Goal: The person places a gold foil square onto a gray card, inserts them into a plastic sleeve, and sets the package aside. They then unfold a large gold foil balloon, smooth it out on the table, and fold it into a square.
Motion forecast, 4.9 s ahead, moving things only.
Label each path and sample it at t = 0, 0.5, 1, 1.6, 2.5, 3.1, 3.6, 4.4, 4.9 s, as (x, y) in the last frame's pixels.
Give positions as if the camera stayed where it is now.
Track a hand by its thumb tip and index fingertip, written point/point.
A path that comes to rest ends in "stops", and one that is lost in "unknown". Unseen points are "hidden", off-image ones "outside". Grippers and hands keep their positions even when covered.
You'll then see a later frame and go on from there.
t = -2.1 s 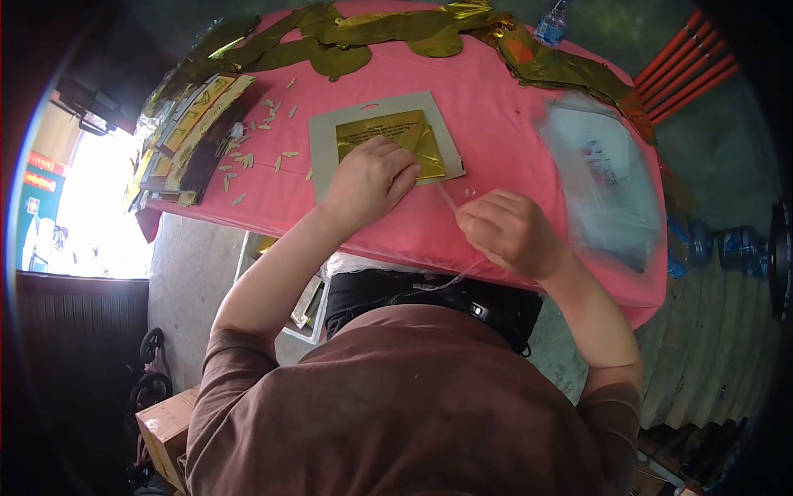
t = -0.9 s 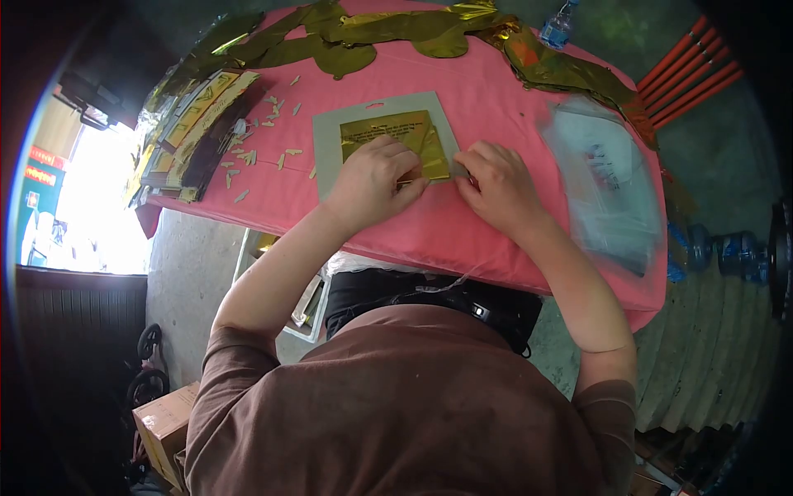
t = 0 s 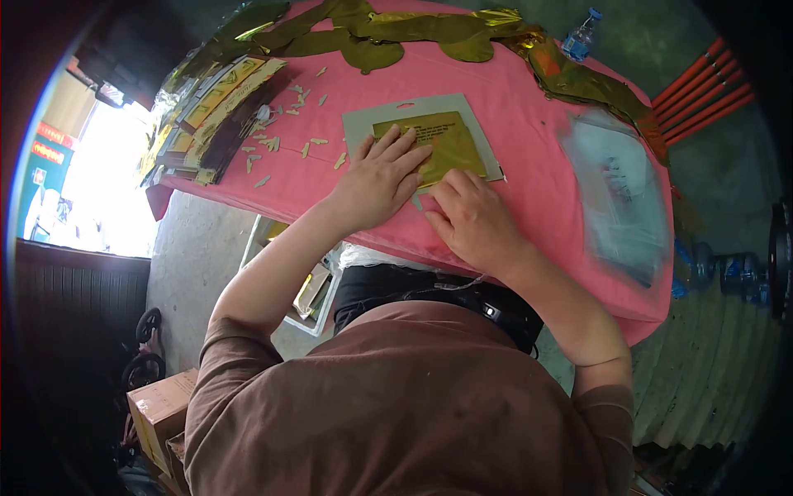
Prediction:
left hand: (416, 179)/(424, 147) (397, 179)/(405, 150) (405, 192)/(411, 151) (403, 193)/(411, 155) (386, 218)/(386, 212) (385, 213)/(379, 212) (387, 213)/(379, 211) (369, 206)/(374, 197) (418, 230)/(431, 191)
right hand: (433, 214)/(440, 202) (434, 215)/(437, 210) (445, 231)/(448, 224) (596, 283)/(602, 277) (520, 220)/(514, 197) (501, 197)/(504, 193) (492, 177)/(499, 182) (492, 164)/(503, 168) (473, 198)/(469, 172)

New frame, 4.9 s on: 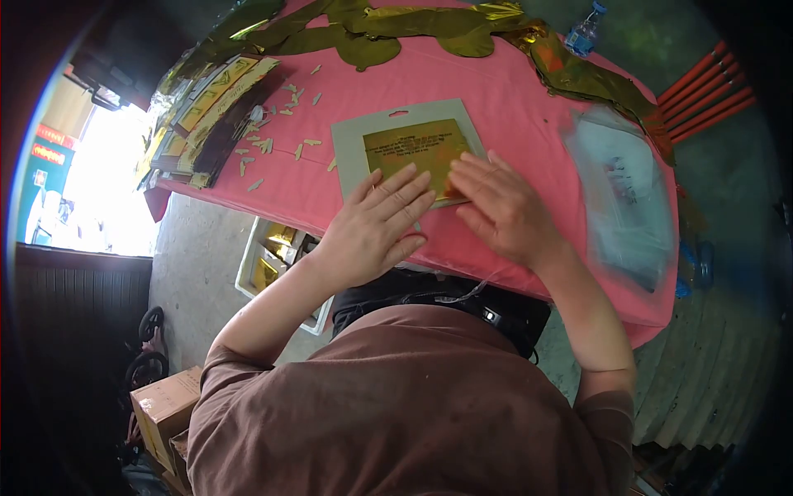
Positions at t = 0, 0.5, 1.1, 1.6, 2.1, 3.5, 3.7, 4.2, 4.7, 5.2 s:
clear sleeve with gray card and gold foil square: (410, 156) (408, 155) (405, 163) (406, 166) (400, 170) (438, 138) (438, 138) (449, 121) (384, 153) (233, 244)
left hand: (413, 235)/(426, 195) (408, 253)/(418, 195) (365, 249)/(363, 203) (330, 224)/(340, 247) (344, 230)/(348, 235) (376, 161)/(380, 145) (373, 158)/(377, 146) (381, 159)/(384, 145) (300, 192)/(305, 173) (233, 279)/(236, 276)
right hand: (471, 202)/(466, 174) (460, 227)/(458, 173) (470, 207)/(477, 157) unknown

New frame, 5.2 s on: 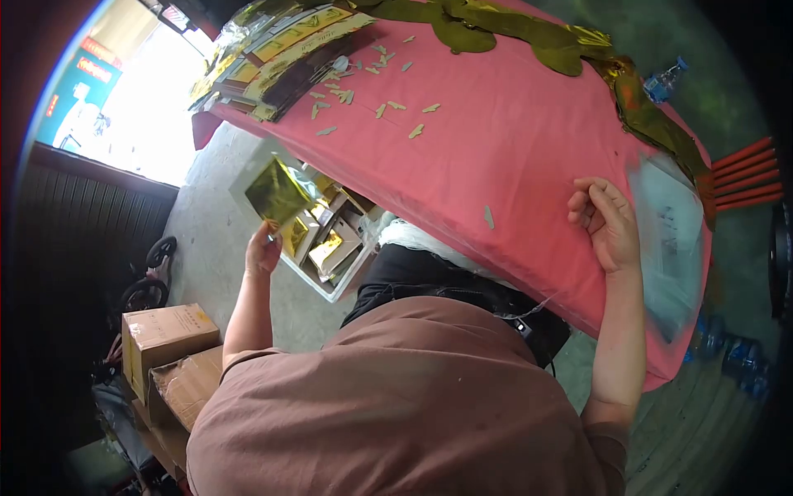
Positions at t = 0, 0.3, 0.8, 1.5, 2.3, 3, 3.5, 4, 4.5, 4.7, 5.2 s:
clear sleeve with gray card and gold foil square: (275, 188) (320, 221) (350, 200) (358, 199) stops
left hand: (264, 224)/(269, 222) (299, 234)/(301, 231) (330, 201)/(332, 197) (381, 243)/(383, 241) (383, 262)/(387, 262) (551, 364)/(550, 361) unknown
right hand: (596, 186)/(578, 182) (592, 185)/(577, 183) (591, 185)/(575, 182) (602, 181)/(583, 186) (606, 173)/(591, 177) (586, 181)/(580, 177) stops

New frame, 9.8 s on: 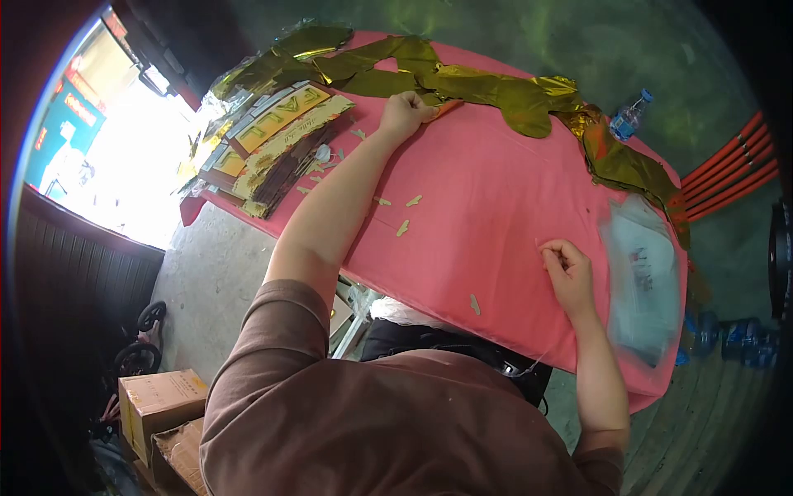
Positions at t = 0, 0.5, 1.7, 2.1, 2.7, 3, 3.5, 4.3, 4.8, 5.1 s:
gold foil letter A balloon: (378, 77) (376, 73) hidden outside (461, 92) (485, 147) (475, 184) (463, 180) stops
gold foil letter L balloon: (508, 94) (508, 94) (508, 94) (508, 94) (508, 94) (508, 94) (508, 94) (510, 91) (509, 92) (525, 96)
right hand: (544, 252)/(541, 251) (452, 151)/(454, 121) unknown

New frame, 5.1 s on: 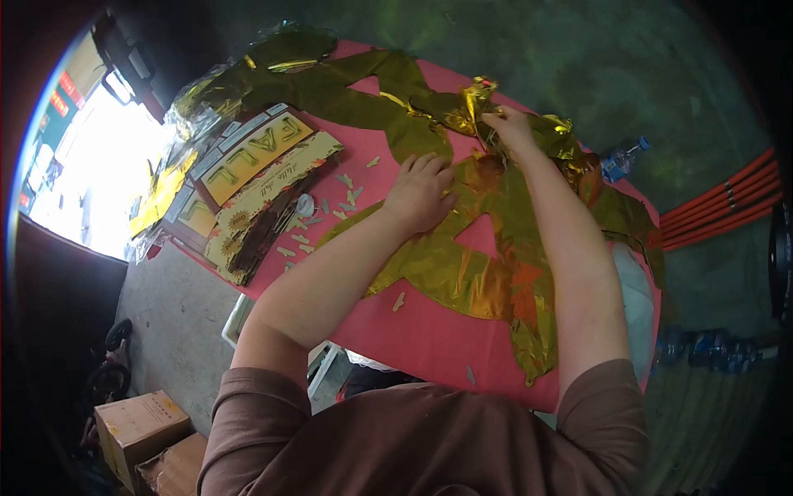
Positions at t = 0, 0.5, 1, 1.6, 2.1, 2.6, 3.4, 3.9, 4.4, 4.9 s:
gold foil letter A balloon: (458, 246) (464, 249) (466, 253) (413, 249) (418, 252) (412, 252) (414, 273) (413, 268) (403, 272) (403, 272)
gold foil letter L balloon: (520, 134) (608, 115) (550, 154) (472, 268) (475, 261) (464, 266) (469, 272) (472, 277) (468, 273) (463, 273)
left hand: (452, 195)/(453, 169) (453, 196)/(451, 171) (451, 196)/(451, 169) (436, 190)/(444, 168) (449, 195)/(450, 168) (447, 192)/(450, 166) (432, 245)/(444, 218) (434, 231)/(445, 203) stops
right hand: (482, 112)/(486, 116) (658, 58)/(653, 56) (554, 226)/(552, 205) (491, 334)/(484, 308) (484, 255)/(500, 214) (465, 262)/(485, 219) unknown

